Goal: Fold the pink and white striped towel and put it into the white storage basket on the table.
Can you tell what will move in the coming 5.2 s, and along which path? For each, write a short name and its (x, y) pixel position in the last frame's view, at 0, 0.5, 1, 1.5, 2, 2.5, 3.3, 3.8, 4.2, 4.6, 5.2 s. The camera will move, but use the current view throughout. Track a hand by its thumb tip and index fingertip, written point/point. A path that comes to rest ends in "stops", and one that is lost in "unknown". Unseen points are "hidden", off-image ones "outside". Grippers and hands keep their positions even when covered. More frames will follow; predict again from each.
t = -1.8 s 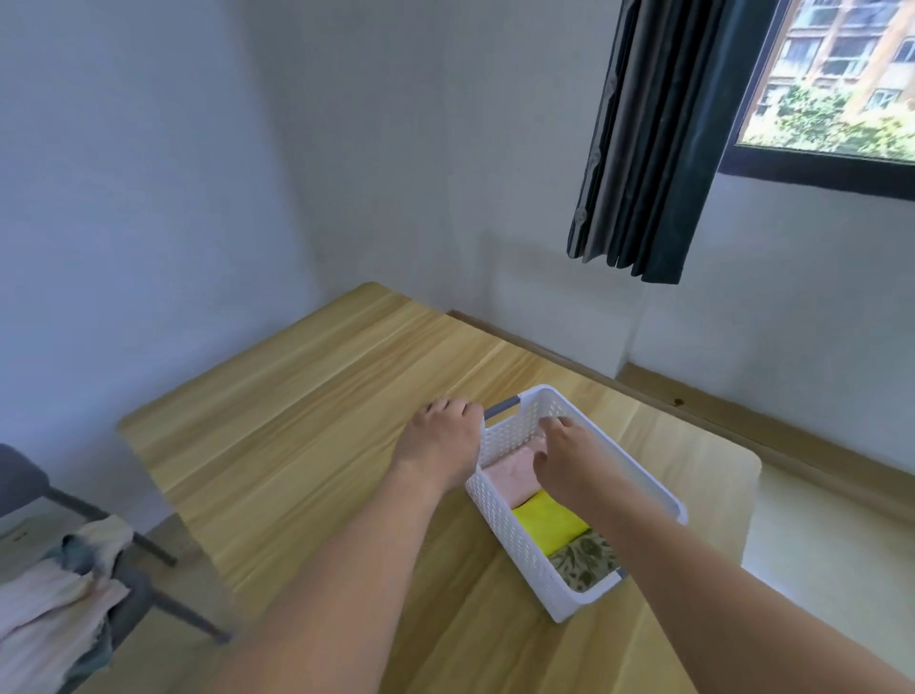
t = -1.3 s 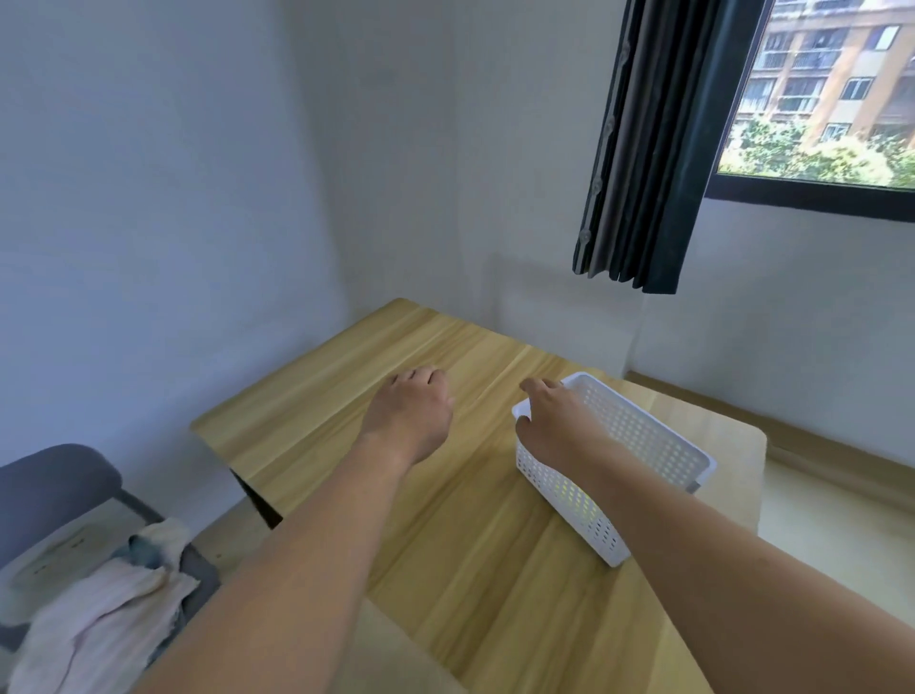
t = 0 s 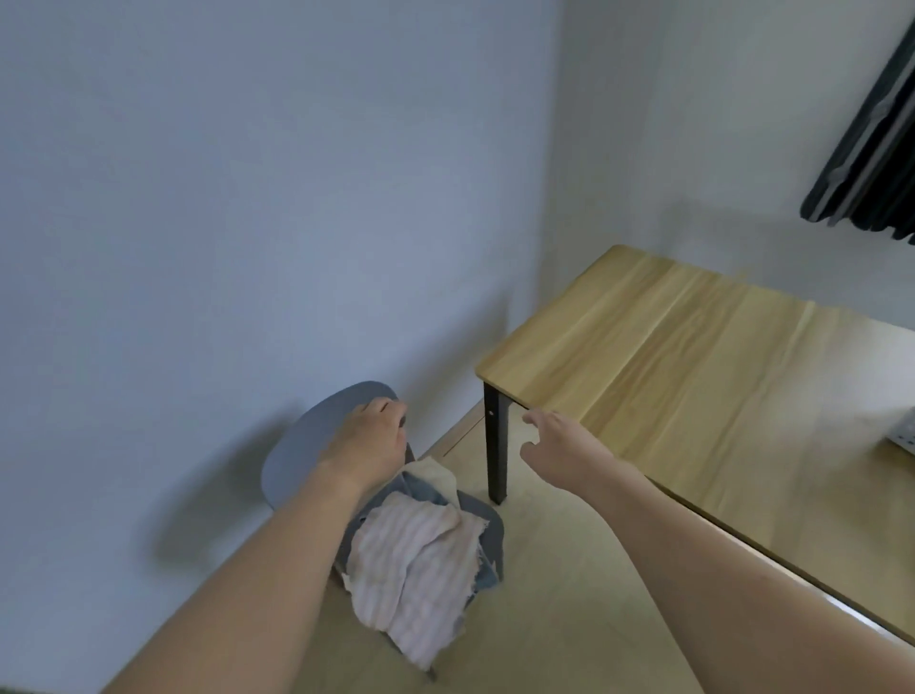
pink and white striped towel: (412, 572) (412, 572) (414, 573) (389, 589) outside outside outside outside outside outside (330, 651)
left hand: (397, 425)/(401, 413) (379, 480)/(382, 483) (409, 499)/(406, 491) (386, 495)/(390, 495) (343, 631)/(353, 638) (379, 651)/(392, 663) outside outside/(339, 683) (300, 675)/(295, 682) (304, 651)/(289, 668) (329, 554)/(330, 556)
right hand: (530, 440)/(524, 411) (453, 500)/(456, 486) (465, 531)/(470, 527) (465, 531)/(464, 536) (436, 639)/(414, 646) (431, 669)/(417, 653) (431, 660)/(423, 676) (435, 674)/outside outside (388, 686)/(379, 685) (430, 543)/(410, 538)

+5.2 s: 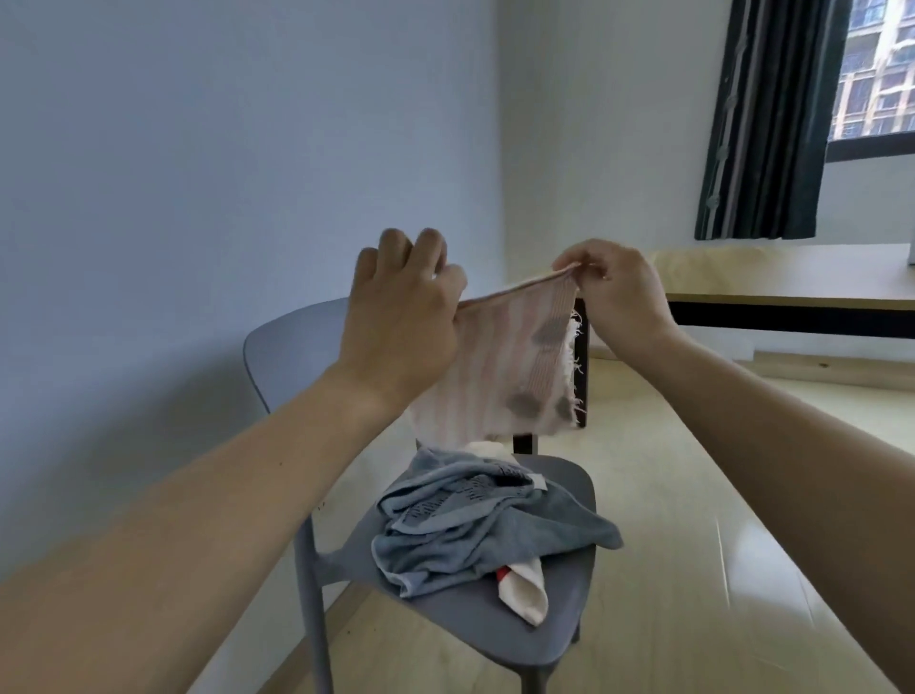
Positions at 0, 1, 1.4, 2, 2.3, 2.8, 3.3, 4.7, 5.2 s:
pink and white striped towel: (503, 365) (503, 564) (498, 559) (500, 559) (498, 550) (486, 554) (492, 555) (504, 562) (513, 550)
left hand: (425, 310)/(428, 308) (491, 452)/(471, 456) (473, 434)/(459, 445) (451, 439)/(440, 453) (443, 428)/(436, 443) (463, 447)/(453, 461) (458, 440)/(452, 451) (469, 648)/(474, 666) outside/(506, 642)
right hand: (584, 271)/(552, 269) (572, 543)/(584, 537) (581, 555)/(588, 542) (572, 563)/(573, 566) (560, 556)/(545, 541) (550, 584)/(547, 586) (562, 578)/(578, 575) (580, 603)/(590, 612) (600, 570)/(599, 572)

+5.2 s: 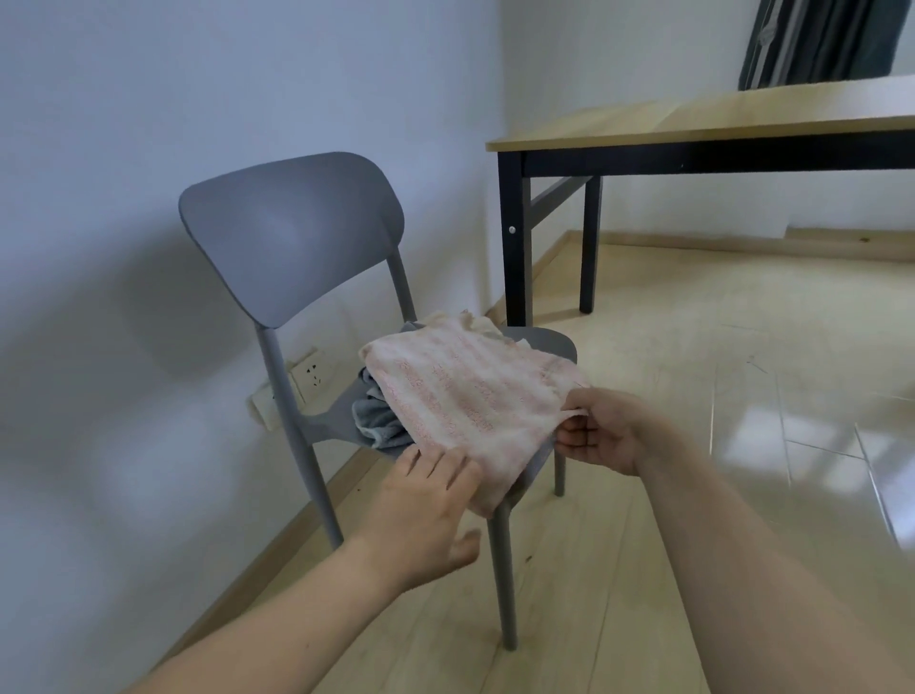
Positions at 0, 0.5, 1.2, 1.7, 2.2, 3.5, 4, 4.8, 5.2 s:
pink and white striped towel: (475, 401) (441, 366) (438, 363) (439, 360) (433, 251) (476, 373) (478, 375) (469, 372) (502, 315)
left hand: (475, 535)/(466, 479) (430, 426)/(428, 441) (372, 345)/(377, 349) (389, 319)/(386, 323) (371, 222)/(388, 220) (474, 410)/(463, 413) (489, 393)/(496, 367) (517, 414)/(510, 357) (439, 309)/(449, 311)
right hand: (561, 417)/(559, 418) (536, 336)/(545, 344) (460, 312)/(469, 308) (469, 325)/(478, 331) (495, 224)/(501, 217) (559, 419)/(558, 377) (574, 407)/(555, 368) (546, 390)/(534, 380) (531, 314)/(525, 298)

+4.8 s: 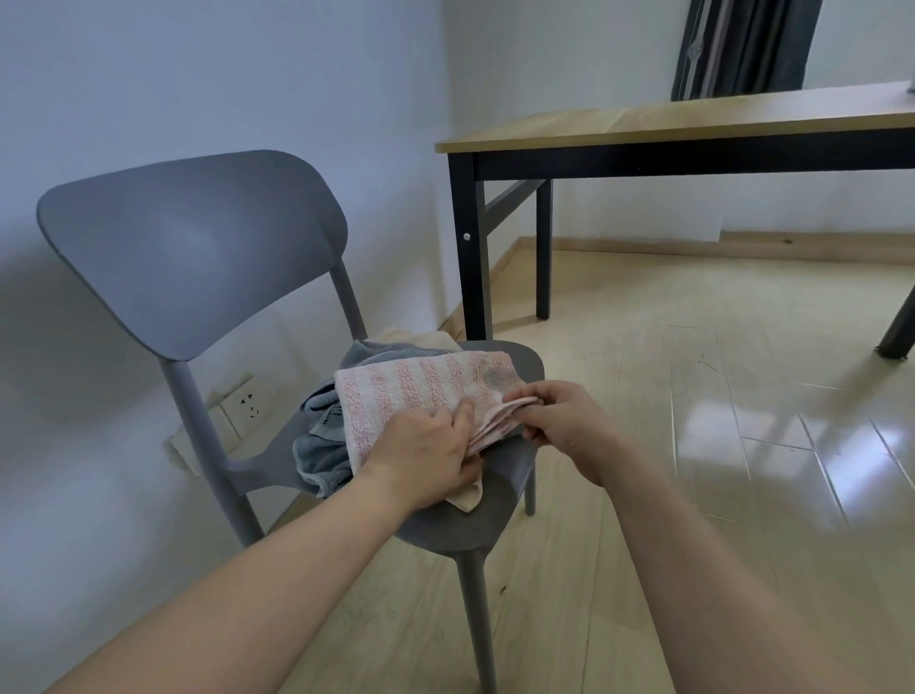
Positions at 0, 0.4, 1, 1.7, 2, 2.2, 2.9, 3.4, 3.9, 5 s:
pink and white striped towel: (429, 401) (466, 336) (484, 571) (484, 545) (495, 557) (485, 580) (492, 586) (496, 591) (488, 524) (470, 463)
left hand: (487, 446)/(475, 380) (389, 332)/(401, 334) (435, 460)/(437, 460) (458, 470)/(471, 477) (461, 480)/(480, 472) (458, 470)/(486, 494) (497, 477)/(491, 449) (501, 469)/(526, 469) (391, 471)/(418, 441) (378, 434)/(447, 476)
right hand: (517, 416)/(504, 406) (500, 334)/(492, 315) (531, 427)/(490, 415) (533, 431)/(526, 433) (524, 437)/(519, 438) (528, 430)/(523, 428) (537, 413)/(534, 357) (603, 394)/(597, 403) (528, 491)/(515, 447) (532, 471)/(519, 417)

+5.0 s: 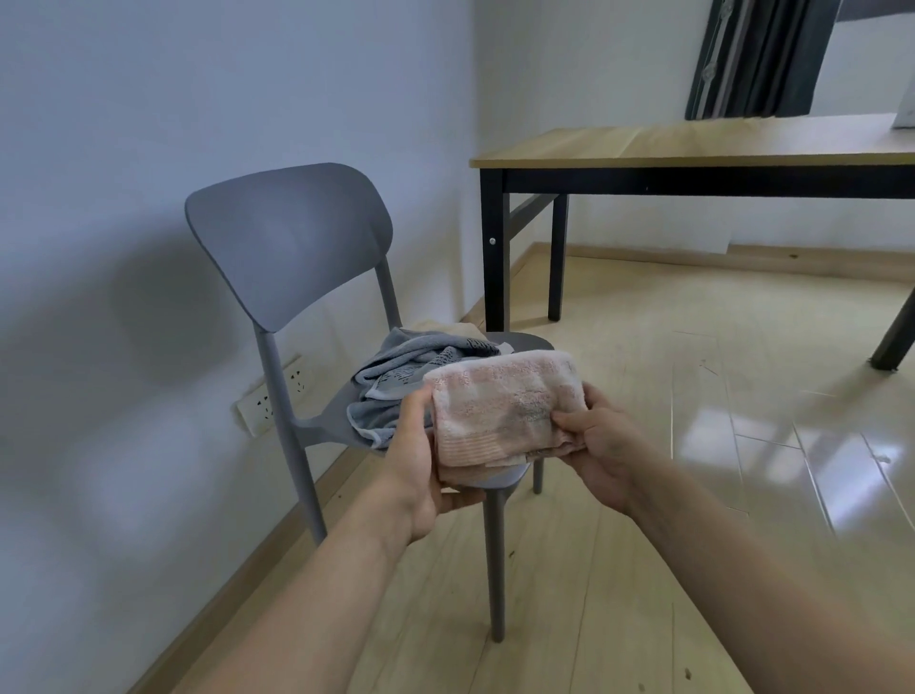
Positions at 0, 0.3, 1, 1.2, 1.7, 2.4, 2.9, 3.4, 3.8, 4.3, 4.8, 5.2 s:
pink and white striped towel: (503, 412) (501, 426) (512, 424) (512, 411) (523, 318) outside outside outside outside outside outside outside
left hand: (439, 383)/(485, 421) (463, 442)/(471, 431) (453, 371)/(466, 377) (439, 365)/(459, 370) (467, 288)/(477, 298) outside outside outside outside outside outside outside/(911, 70)
right hand: (550, 420)/(540, 382) (557, 378)/(536, 408) (561, 363)/(543, 400) (572, 351)/(554, 373) (570, 279)/(559, 302) outside outside outside outside outside outside outside

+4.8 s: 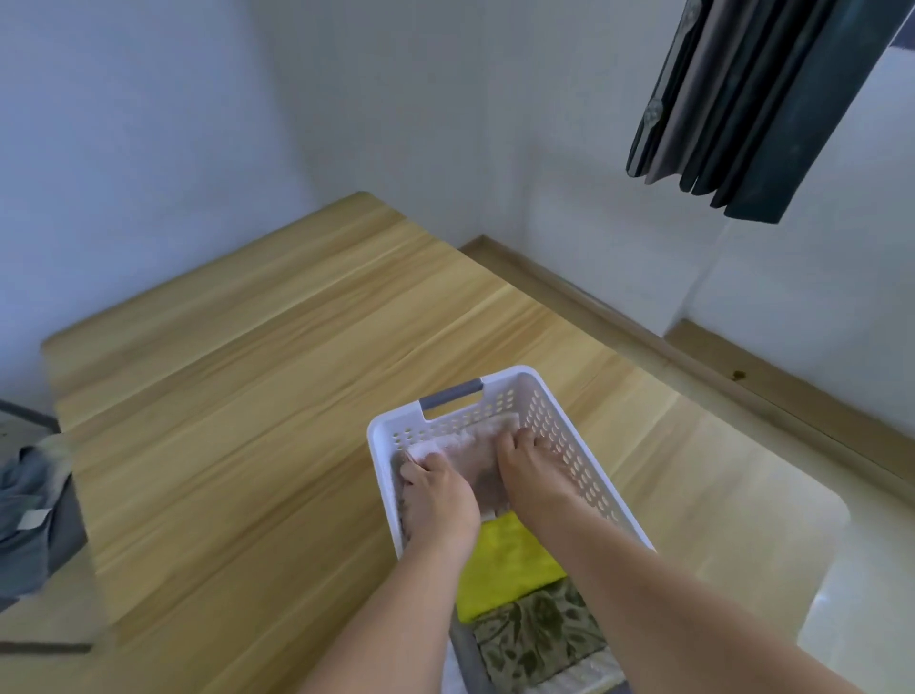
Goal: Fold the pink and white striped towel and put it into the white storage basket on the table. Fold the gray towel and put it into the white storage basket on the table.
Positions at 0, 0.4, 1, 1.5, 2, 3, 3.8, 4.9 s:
gray towel: (23, 522) (23, 522) (23, 522) (23, 522) (23, 522) (23, 522) (4, 545) outside
left hand: (439, 493)/(429, 468) (447, 465)/(442, 435) (437, 460)/(436, 432) (187, 518)/(212, 435) outside outside outside outside
right hand: (516, 501)/(526, 444) (509, 462)/(497, 416) (507, 479)/(498, 416) (302, 599)/(322, 492) outside outside outside outside

